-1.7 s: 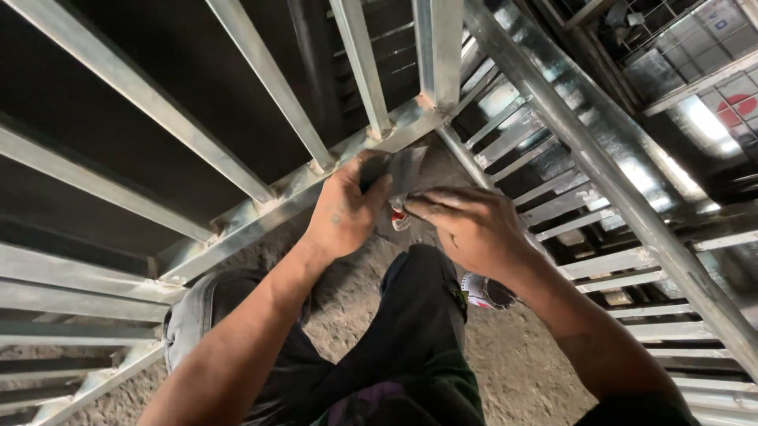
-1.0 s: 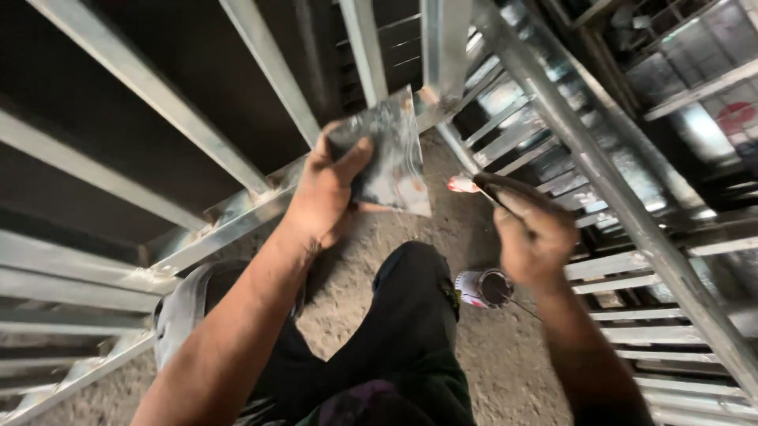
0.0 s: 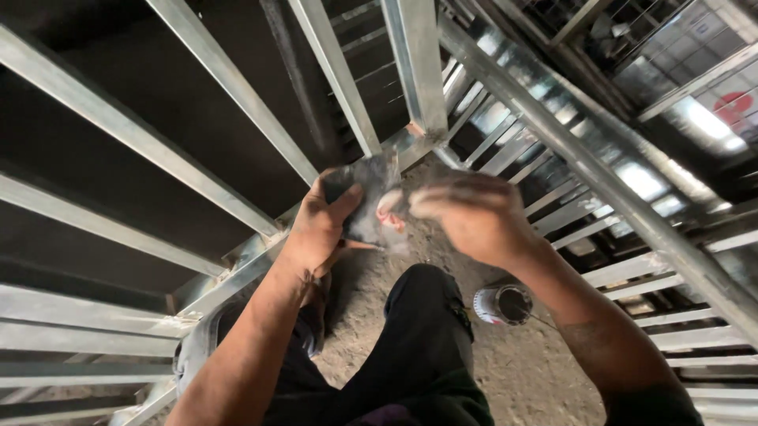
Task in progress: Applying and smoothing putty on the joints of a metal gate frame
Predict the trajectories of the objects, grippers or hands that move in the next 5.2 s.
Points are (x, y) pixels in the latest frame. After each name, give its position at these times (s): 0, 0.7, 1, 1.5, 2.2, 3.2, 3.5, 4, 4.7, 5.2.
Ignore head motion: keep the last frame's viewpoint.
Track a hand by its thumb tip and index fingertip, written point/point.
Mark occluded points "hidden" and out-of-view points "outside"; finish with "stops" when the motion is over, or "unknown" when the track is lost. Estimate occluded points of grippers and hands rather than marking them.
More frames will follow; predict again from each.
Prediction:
metal mixing plate with pink putty blob: (370, 206) (377, 216) (395, 218) (405, 210) (399, 204) (398, 209) (400, 208) (325, 168) (293, 188) (302, 191)
stained flat metal scraper: (424, 189) (443, 198) (463, 193) (520, 198) (465, 239) (478, 178) (482, 204) (475, 209) (443, 156) (436, 157)
left hand: (364, 188)/(357, 179) (374, 198)/(365, 184) (395, 203)/(389, 190) (399, 190)/(393, 180) (379, 173)/(376, 166) (397, 194)/(391, 175) (397, 193)/(391, 173) (325, 158)/(316, 144) (272, 183)/(264, 172) (283, 185)/(276, 174)
right hand: (422, 203)/(404, 211) (449, 218)/(433, 224) (447, 211)/(433, 221) (493, 211)/(482, 214) (459, 255)/(438, 257) (459, 219)/(443, 222) (477, 232)/(464, 231) (478, 215)/(464, 194) (426, 169)/(423, 155) (428, 168)/(423, 156)

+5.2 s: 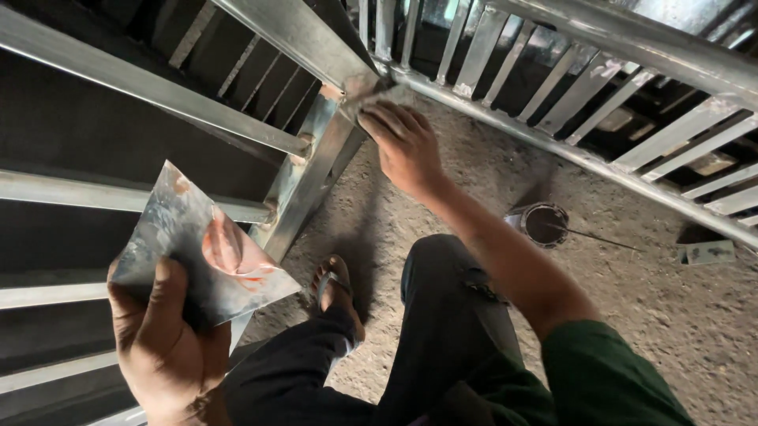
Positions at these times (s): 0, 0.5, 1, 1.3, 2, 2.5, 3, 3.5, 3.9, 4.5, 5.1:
metal mixing plate with pink putty blob: (198, 253) (197, 263) (342, 227) (277, 227) (295, 203) (281, 222) (346, 334) (301, 235) (293, 236) (150, 222) (97, 271)
stained flat metal scraper: (379, 104) (397, 93) (386, 208) (416, 70) (370, 213) (378, 130) (352, 262) (212, 142) (192, 144) (25, 192) outside
left hand: (165, 262)/(150, 253) (163, 278)/(145, 269) (311, 216)/(311, 196) (240, 225)/(232, 209) (243, 199)/(253, 177) (247, 217)/(245, 191) (347, 309)/(355, 280) (260, 212)/(267, 186) (235, 201)/(244, 175) (104, 230)/(120, 198) (46, 280)/(60, 232)
right hand: (376, 121)/(361, 112) (390, 115)/(378, 106) (392, 244)/(386, 238) (433, 79)/(421, 61) (362, 214)/(350, 202) (389, 130)/(390, 84) (322, 239)/(301, 230) (371, 216)/(320, 199) (344, 224)/(285, 211) (370, 136)/(329, 118) (403, 64)/(395, 56)

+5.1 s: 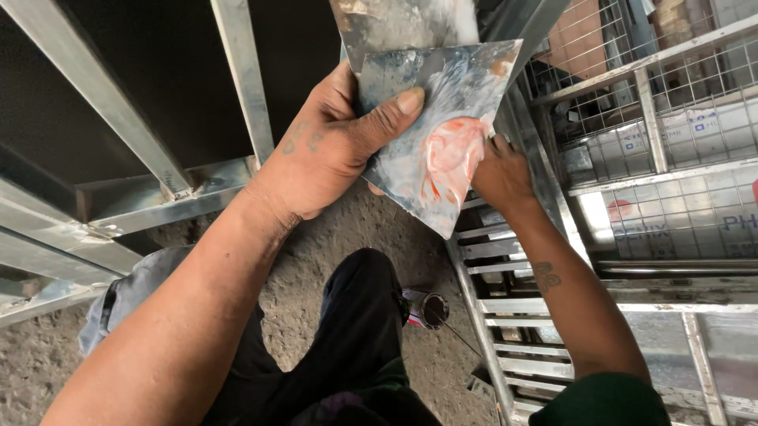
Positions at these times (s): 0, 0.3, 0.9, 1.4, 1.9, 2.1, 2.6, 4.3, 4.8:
metal mixing plate with pink putty blob: (434, 128) (437, 127) (441, 116) (424, 111) (435, 121) (438, 121) (463, 152) hidden (88, 329)
stained flat metal scraper: (405, 21) (411, 23) (411, 16) hidden hidden hidden hidden hidden outside
left hand: (418, 100)/(421, 74) (422, 101)/(425, 79) (427, 90)/(418, 78) (402, 77)/(413, 90) (410, 83)/(424, 116) (421, 88)/(429, 122) (448, 119)/(441, 112) unknown
right hand: (476, 162)/(475, 153) (466, 155)/(474, 146) (469, 155)/(477, 151) (444, 171)/(452, 167) (453, 174)/(464, 170) (469, 169)/(479, 165) (478, 168)/(487, 167) (322, 183)/(352, 143) (254, 293)/(242, 242)

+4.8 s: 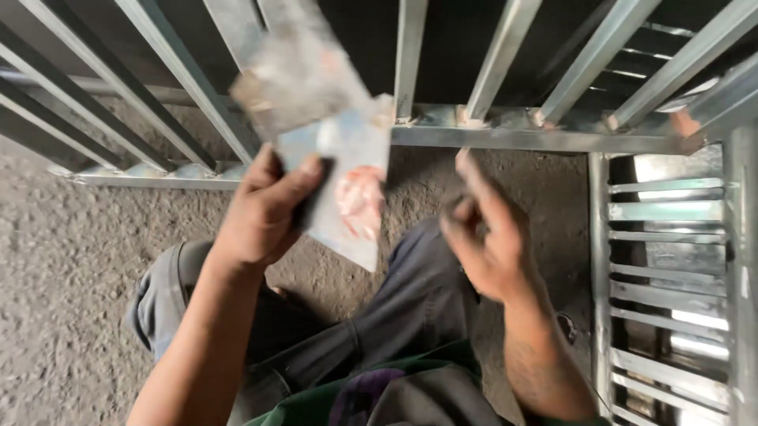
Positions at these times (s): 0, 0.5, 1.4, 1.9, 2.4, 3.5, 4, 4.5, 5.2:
metal mixing plate with pink putty blob: (340, 183) (326, 171) (144, 87) (134, 91) (107, 108) (97, 94) (111, 90) (111, 110) (130, 80)
stained flat metal scraper: (302, 80) (292, 63) outside outside outside outside outside (118, 0) outside
left hand: (314, 167)/(318, 137) (298, 153)/(306, 123) (83, 71)/(103, 22) (63, 73)/(100, 24) (67, 75)/(114, 134) (40, 80)/(57, 16) (63, 70)/outside (58, 74)/(135, 137) (82, 41)/(156, 139)
right hand: (449, 209)/(466, 156) (377, 241)/(353, 199) (380, 158)/(421, 123) (388, 166)/(427, 126) (370, 164)/(397, 127) (503, 148)/(474, 119) (453, 158)/(492, 127) (459, 159)/(505, 124) (397, 207)/(410, 178)

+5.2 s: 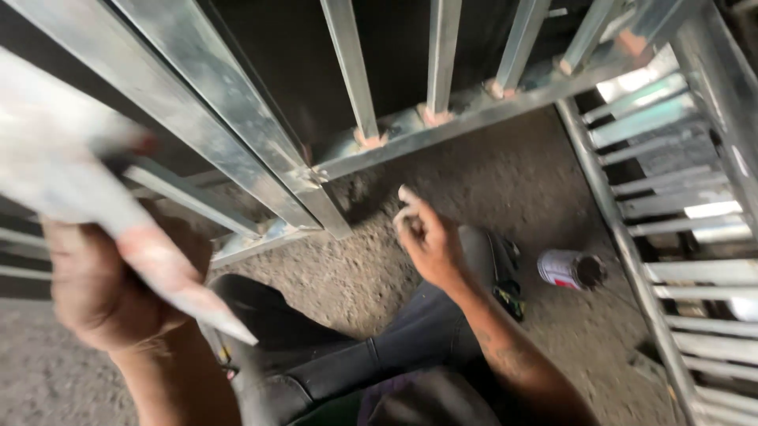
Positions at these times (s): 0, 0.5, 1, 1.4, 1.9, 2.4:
metal mixing plate with pink putty blob: (130, 231) (367, 287) (342, 380) (345, 377) (318, 294) (223, 372)
stained flat metal scraper: (65, 124) (292, 204) (182, 372) (225, 347) (219, 262) outside
left hand: (78, 219)/(172, 270) (337, 290)/(326, 274) (323, 405)/(314, 370) (316, 407)/(289, 332) (270, 323)/(256, 277) (130, 394)/(124, 327)
right hand: (402, 221)/(403, 190) (407, 278)/(384, 239) (417, 346)/(399, 334) (434, 360)/outside (438, 309)/outside (393, 399)/(270, 424)

